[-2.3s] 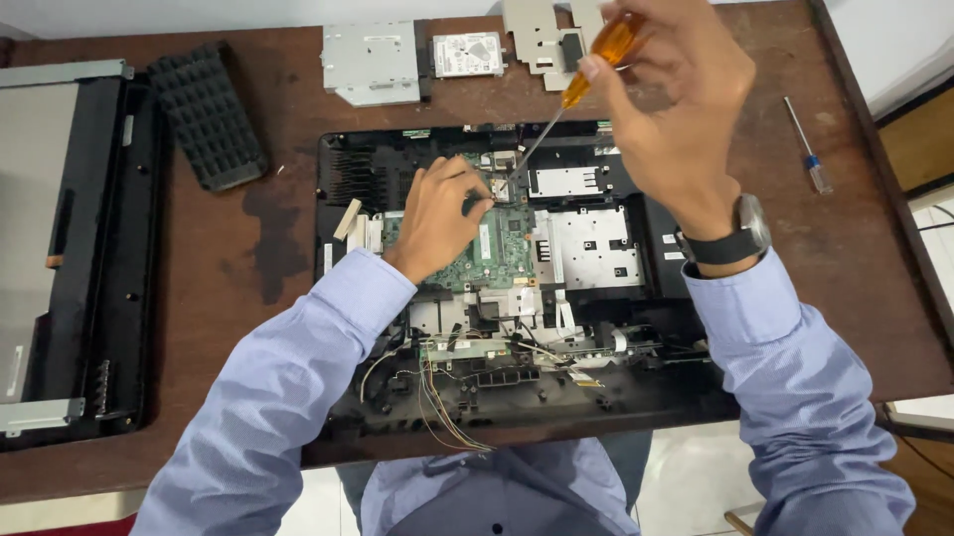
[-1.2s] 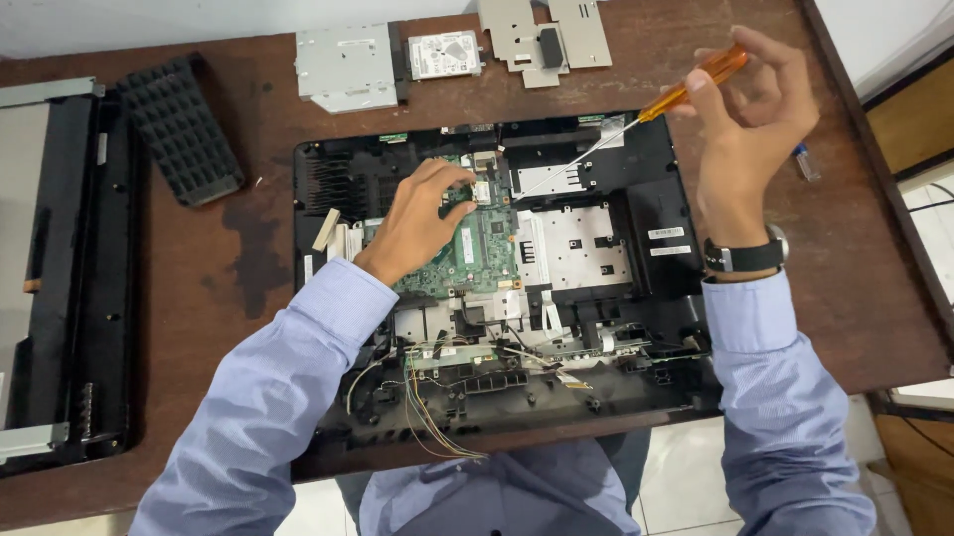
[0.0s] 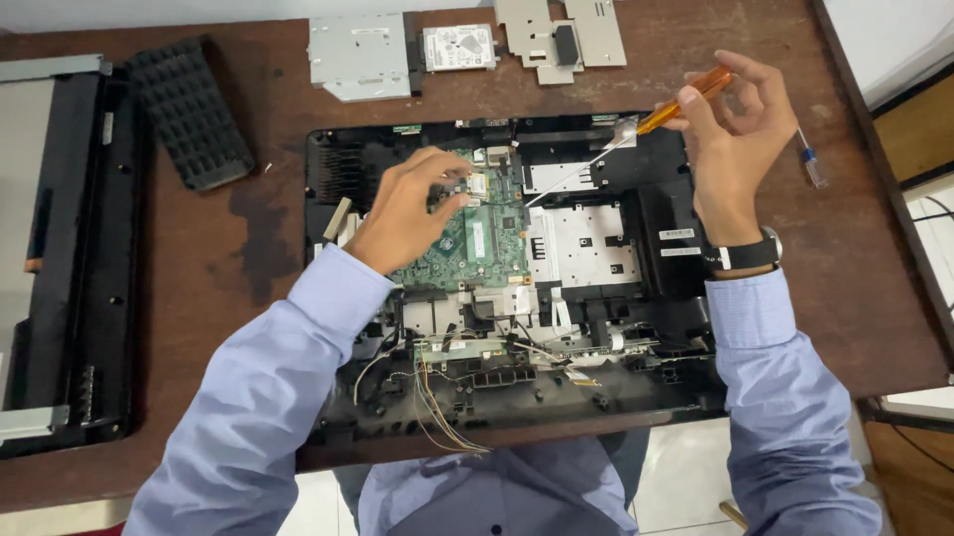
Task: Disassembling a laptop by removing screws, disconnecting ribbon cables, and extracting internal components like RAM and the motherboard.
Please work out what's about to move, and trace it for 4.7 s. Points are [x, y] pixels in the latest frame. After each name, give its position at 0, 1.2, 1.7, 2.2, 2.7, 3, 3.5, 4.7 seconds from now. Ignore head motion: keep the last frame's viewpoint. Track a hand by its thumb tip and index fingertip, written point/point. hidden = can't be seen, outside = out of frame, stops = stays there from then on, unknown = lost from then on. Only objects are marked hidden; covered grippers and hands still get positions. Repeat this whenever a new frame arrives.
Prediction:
orange-handled screwdriver: [637, 132] [645, 132] [651, 134] [646, 135] [694, 118] [723, 159] [739, 210] [697, 205]
small Wi-Fi card: [475, 185] [196, 230] [201, 231] [199, 232] [185, 239] stops
left hand: [464, 200]/[471, 171] [200, 241]/[196, 240] [198, 246]/[192, 235] [207, 248]/[198, 245] [284, 254]/[281, 258] [450, 264]/[454, 247] [471, 276]/[476, 242] [485, 312]/[476, 268]
right hand: [686, 84]/[716, 58] [696, 84]/[721, 51] [700, 88]/[726, 56] [696, 86]/[722, 53] [764, 67]/[783, 49] [763, 61]/[775, 17] [713, 156]/[722, 138] [478, 206]/[479, 204]

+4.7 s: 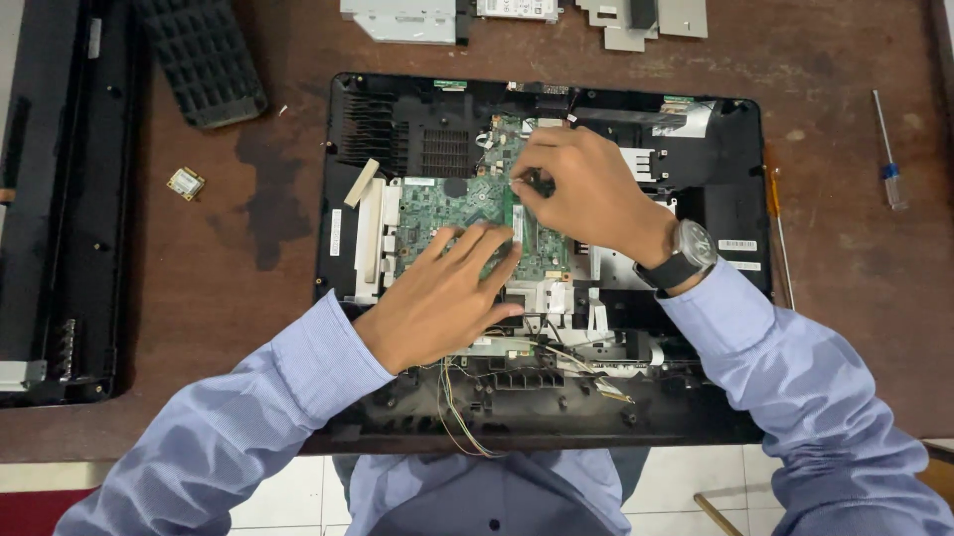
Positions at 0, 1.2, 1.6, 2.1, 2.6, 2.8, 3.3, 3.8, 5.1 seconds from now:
left hand: [518, 309]/[512, 257] [519, 316]/[507, 264] [519, 314]/[502, 267] [508, 307]/[509, 246] [510, 314]/[513, 259] [507, 325]/[507, 259] [510, 329]/[502, 263] [515, 324]/[510, 256] [520, 317]/[510, 265]

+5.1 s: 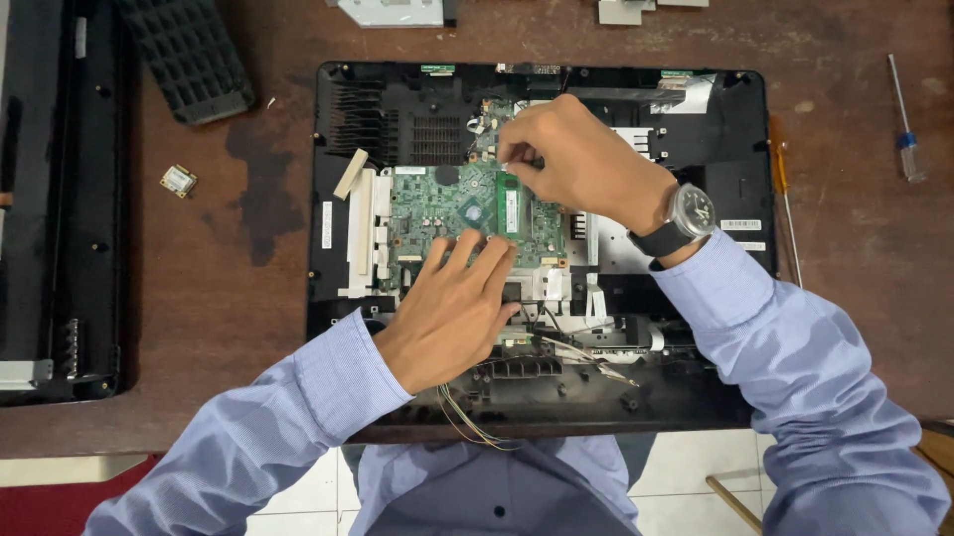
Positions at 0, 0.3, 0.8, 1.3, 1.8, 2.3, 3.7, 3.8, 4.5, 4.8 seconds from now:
orange-handled screwdriver: [786, 199] [786, 199] [786, 199] [786, 199] [786, 199] [786, 199] [786, 199] [786, 199] [862, 166] outside
green RAM module: [511, 210] [511, 210] [511, 210] [517, 209] [520, 213] [516, 217] [173, 243] [159, 252] [159, 322] [159, 322]
left hand: [518, 305]/[506, 252] [518, 309]/[509, 247] [487, 212]/[488, 216] [495, 205]/[491, 208] [494, 203]/[498, 211] [491, 205]/[493, 205] [202, 218]/[170, 222] [228, 219]/[197, 225] [435, 342]/[476, 350] [508, 335]/[518, 320]
right hand: [515, 165]/[512, 175] [509, 167]/[510, 173] [562, 145]/[557, 144] [620, 164]/[607, 154] [614, 167]/[604, 158] [611, 169]/[600, 162] [734, 161]/[742, 155] [762, 153]/[766, 144] [859, 159]/[894, 105] outside

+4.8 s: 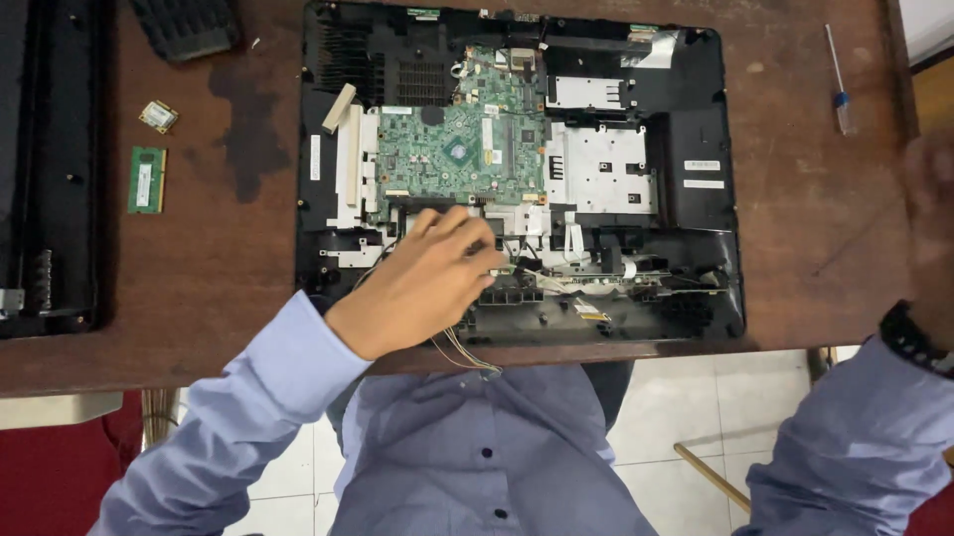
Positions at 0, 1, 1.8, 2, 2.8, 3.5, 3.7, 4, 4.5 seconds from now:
orange-handled screwdriver: [879, 216] [545, 204] [553, 199] [532, 193] [533, 167] [494, 159] [520, 163] [523, 163] [557, 253]
white display cable with flat connector: [552, 283] [521, 332] stops
left hand: [485, 280]/[495, 265] [484, 283]/[495, 259] [493, 291]/[503, 258] [495, 292]/[502, 257] [495, 288]/[511, 252] [490, 283]/[504, 259] [490, 284]/[504, 259] [492, 283]/[501, 259] [490, 283]/[497, 263]
right hand: [951, 167]/[928, 169] [595, 215]/[694, 142] [589, 215]/[634, 169] [558, 213]/[609, 197] [604, 219]/[647, 170] [610, 151]/[646, 103] [574, 191]/[630, 152] [619, 173]/[662, 164] [617, 202]/[642, 178]

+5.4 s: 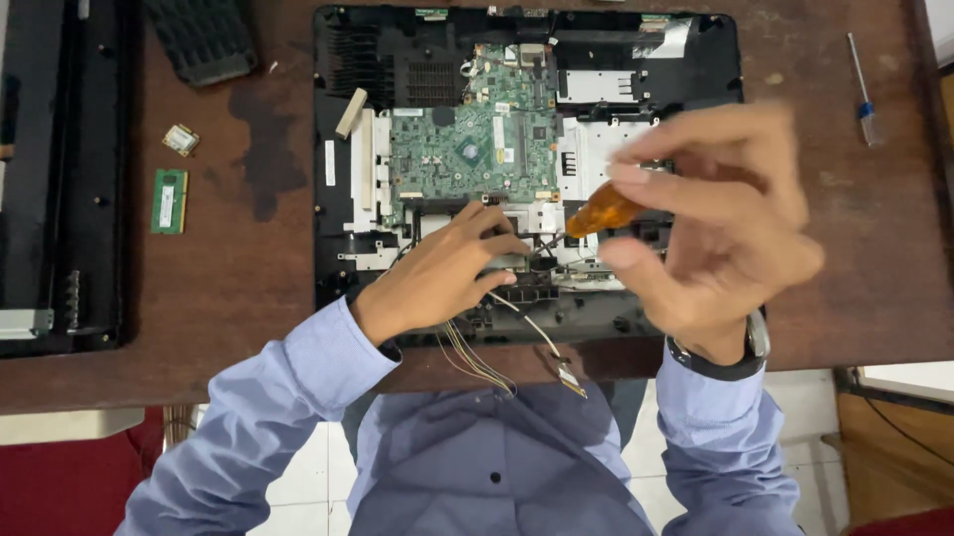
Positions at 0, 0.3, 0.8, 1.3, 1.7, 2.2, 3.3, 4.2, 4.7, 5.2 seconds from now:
orange-handled screwdriver: [581, 223] [585, 216] [595, 204] [585, 218] [597, 208] [592, 209] [588, 221] [589, 220] [584, 226] [594, 227]
right hand: [628, 216]/[629, 181] [640, 203]/[639, 160] [651, 174]/[670, 127] [607, 219]/[641, 176] [610, 206]/[658, 164] [658, 195]/[686, 145] [647, 216]/[630, 169] [615, 209]/[663, 169] [632, 239]/[644, 185] [637, 223]/[670, 175]

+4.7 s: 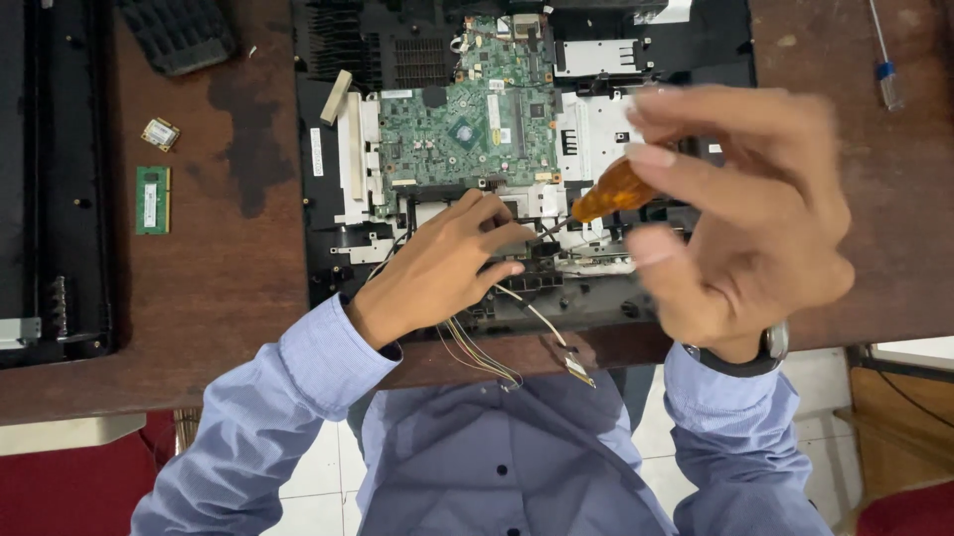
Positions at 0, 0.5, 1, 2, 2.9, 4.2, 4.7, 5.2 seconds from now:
orange-handled screwdriver: [586, 208] [597, 210] [611, 208] [652, 200] [515, 219] [471, 201] [479, 202] [483, 202]
tiny screw: hidden hidden hidden [524, 227] hidden [350, 240] [256, 206] [237, 206]
left hand: [520, 271]/[529, 237] [517, 270]/[528, 239] [517, 270]/[524, 233] [522, 245]/[520, 230] [440, 344]/[448, 335] [349, 239]/[343, 237] [245, 210]/[249, 206] [227, 208]/[226, 201]
right hand: [639, 221]/[650, 161] [643, 203]/[679, 148] [701, 204]/[699, 138] [734, 164]/[772, 110] [567, 218]/[582, 161] [532, 178]/[555, 104] [538, 168]/[573, 96] [536, 174]/[574, 99]

